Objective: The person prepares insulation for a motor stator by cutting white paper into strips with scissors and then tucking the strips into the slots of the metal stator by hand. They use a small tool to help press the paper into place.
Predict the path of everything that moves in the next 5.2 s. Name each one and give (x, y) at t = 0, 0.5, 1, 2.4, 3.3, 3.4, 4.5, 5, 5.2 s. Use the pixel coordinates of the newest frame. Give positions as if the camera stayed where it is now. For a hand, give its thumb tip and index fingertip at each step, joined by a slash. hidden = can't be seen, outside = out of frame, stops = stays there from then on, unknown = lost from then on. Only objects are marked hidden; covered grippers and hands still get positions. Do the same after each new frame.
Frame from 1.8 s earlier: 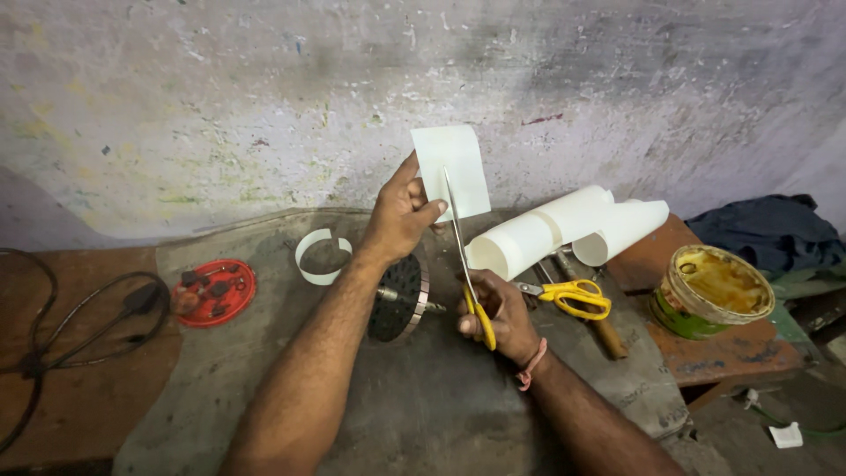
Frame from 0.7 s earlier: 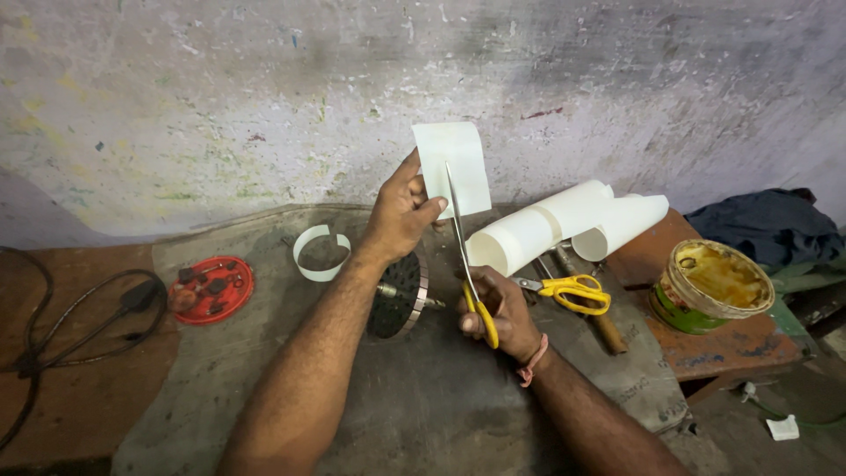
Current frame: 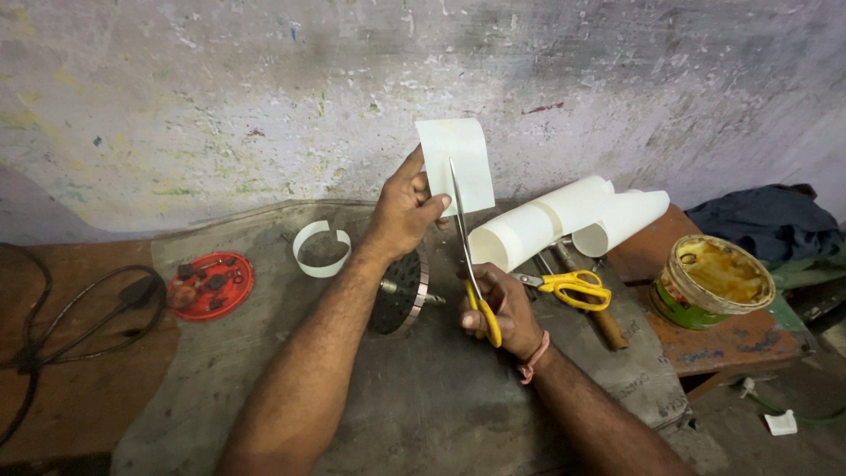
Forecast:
large yellow-handled scissors: (471, 272) (471, 273) (471, 273) (477, 274) (489, 273) (485, 273) (475, 275) stops
white insulation paper piece: (452, 165) (451, 166) (453, 165) (459, 183) (479, 200) (475, 201) (453, 207) stops
left hand: (447, 199)/(431, 137) (444, 199)/(429, 137) (445, 201)/(432, 137) (456, 205)/(448, 151) (479, 226)/(481, 171) (477, 225)/(478, 179) (453, 200)/(456, 193) (456, 199)/(463, 185) (457, 199)/(464, 182)
right hand: (462, 321)/(458, 277) (465, 322)/(457, 276) (465, 321)/(459, 277) (464, 324)/(464, 279) (474, 322)/(475, 273) (471, 324)/(475, 273) (463, 326)/(464, 285) stops

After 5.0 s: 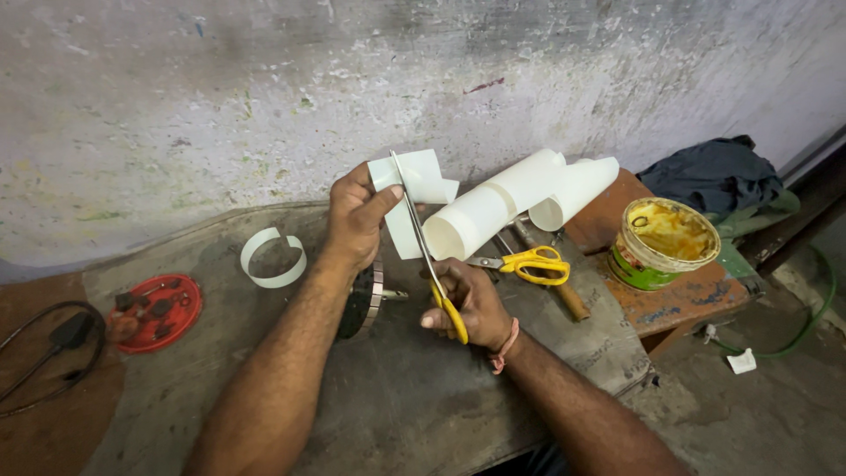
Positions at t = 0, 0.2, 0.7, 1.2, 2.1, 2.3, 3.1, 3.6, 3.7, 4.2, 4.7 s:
large yellow-handled scissors: (430, 266) (429, 266) (432, 266) (434, 281) (432, 262) (431, 260) (438, 261) (434, 264) (436, 264) (443, 270) (464, 293)
white insulation paper piece: (397, 202) (397, 204) (397, 210) (351, 202) (378, 191) (385, 192) (374, 243) (378, 208) (380, 211) (382, 214) (356, 183)
left hand: (400, 190)/(405, 174) (400, 190)/(406, 171) (399, 190)/(401, 181) (358, 217)/(348, 206) (400, 209)/(370, 211) (398, 196)/(386, 191) (396, 197)/(375, 202) (382, 189)/(385, 178) (382, 192)/(377, 157) (368, 212)/(359, 203) (350, 191)/(345, 180)
right hand: (423, 321)/(422, 278) (422, 321)/(421, 279) (426, 321)/(426, 281) (424, 335)/(454, 298) (443, 298)/(442, 284) (437, 299)/(435, 280) (447, 291)/(453, 262) (441, 298)/(446, 278) (441, 296)/(449, 286) (450, 287)/(453, 279) (488, 355)/(463, 294)

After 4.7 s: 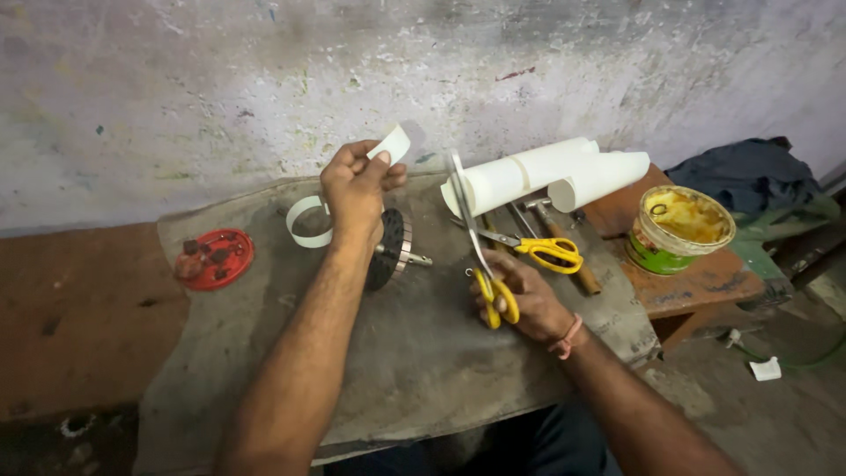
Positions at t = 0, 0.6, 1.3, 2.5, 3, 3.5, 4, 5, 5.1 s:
white insulation paper piece: (390, 147) (440, 162) (439, 159) (436, 163) (433, 167) (421, 177) (409, 208) (411, 237) (410, 230)
left hand: (385, 153)/(381, 144) (431, 167)/(428, 157) (430, 163)/(427, 154) (426, 168)/(423, 159) (424, 173)/(422, 162) (425, 178)/(421, 168) (409, 201)/(404, 192) (414, 231)/(403, 219) (414, 226)/(402, 210)
right hand: (495, 304)/(478, 254) (481, 304)/(473, 250) (476, 303)/(470, 250) (482, 305)/(471, 257) (485, 305)/(473, 260) (486, 307)/(473, 264) (472, 296)/(484, 276) (478, 295)/(483, 278) (479, 299)/(482, 276)

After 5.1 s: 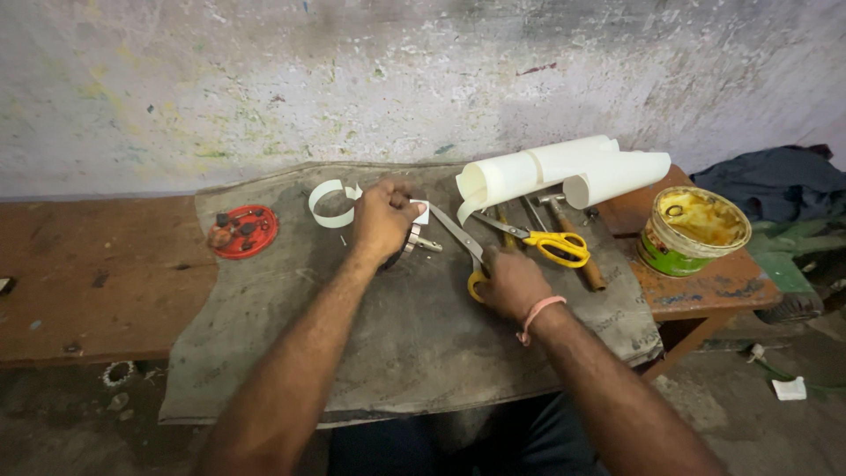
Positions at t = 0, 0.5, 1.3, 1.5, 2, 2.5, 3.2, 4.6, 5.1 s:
large yellow-handled scissors: (476, 251) (464, 236) (472, 238) (471, 238) (473, 238) (473, 238) (471, 238) (439, 216) (439, 216)
white insulation paper piece: (419, 212) (425, 184) (433, 163) (433, 162) (435, 161) (435, 161) (429, 171) (457, 293) (460, 289)
left hand: (422, 207)/(412, 192) (419, 179)/(422, 180) (437, 164)/(434, 157) (438, 163)/(433, 157) (439, 163)/(436, 156) (440, 162)/(437, 155) (432, 176)/(426, 171) (446, 284)/(450, 271) (451, 282)/(448, 263)
right hand: (481, 284)/(486, 262) (483, 279)/(481, 235) (490, 293)/(477, 246) (486, 293)/(476, 245) (486, 294)/(478, 245) (488, 294)/(477, 247) (478, 280)/(479, 247) (467, 289)/(464, 273) (464, 288)/(459, 277)

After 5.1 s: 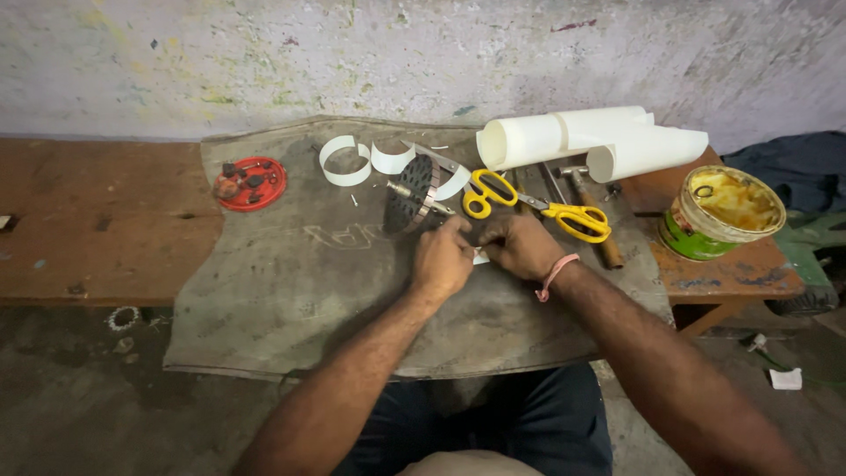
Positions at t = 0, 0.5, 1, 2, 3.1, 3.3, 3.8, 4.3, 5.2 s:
smaller yellow-handled scissors: (554, 210) (554, 210) (554, 210) (554, 210) (566, 198) (586, 218) (559, 266) (559, 268) (553, 261)
left hand: (471, 248)/(469, 228) (468, 252)/(467, 247) (468, 254)/(470, 253) (463, 266)/(471, 259) (475, 259)/(469, 255) (479, 250)/(465, 243) (472, 244)/(461, 235) (478, 271)/(470, 262) (479, 270)/(473, 257)
right hand: (484, 255)/(480, 244) (486, 256)/(485, 249) (486, 256)/(485, 253) (494, 265)/(493, 259) (543, 210)/(553, 191) (567, 211)/(570, 190) (504, 254)/(504, 245) (492, 254)/(499, 247) (489, 252)/(495, 250)

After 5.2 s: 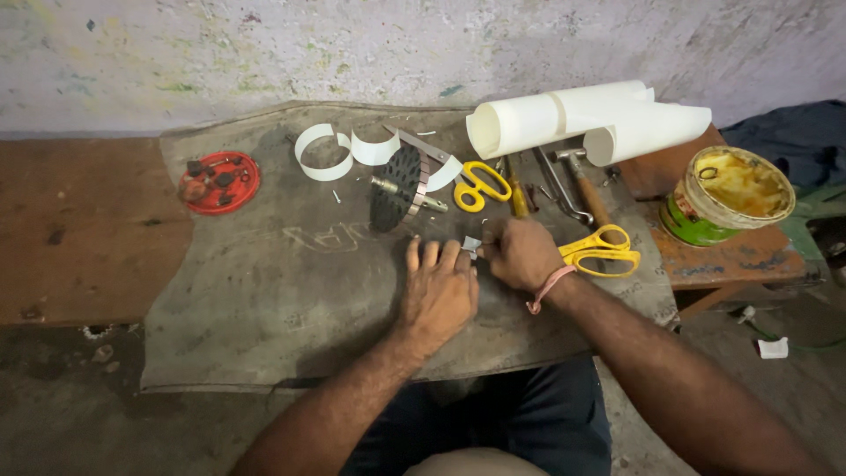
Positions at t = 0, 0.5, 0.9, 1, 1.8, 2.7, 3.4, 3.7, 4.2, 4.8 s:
smaller yellow-handled scissors: (553, 254) (549, 261) (553, 259) (549, 265) (548, 263) (553, 275) (564, 267) (559, 265) (538, 253) (538, 253)
white insulation paper piece: (472, 246) (471, 247) (472, 249) (469, 246) (469, 244) (473, 246) (471, 244) (450, 195) (419, 186) (423, 184)
left hand: (475, 272)/(468, 258) (474, 273)/(465, 264) (480, 278)/(463, 261) (486, 286)/(463, 257) (456, 269)/(456, 221) (455, 264)/(467, 238) (463, 249)/(467, 221) (441, 214)/(448, 209) (415, 205)/(417, 189) (421, 187)/(411, 189)
right hand: (485, 249)/(492, 247) (488, 240)/(492, 239) (490, 238)/(493, 229) (491, 247)/(487, 238) (496, 263)/(474, 241) (499, 280)/(477, 261) (510, 279)/(493, 270) (503, 274)/(487, 266) (481, 265)/(474, 263) (480, 266)/(475, 264)

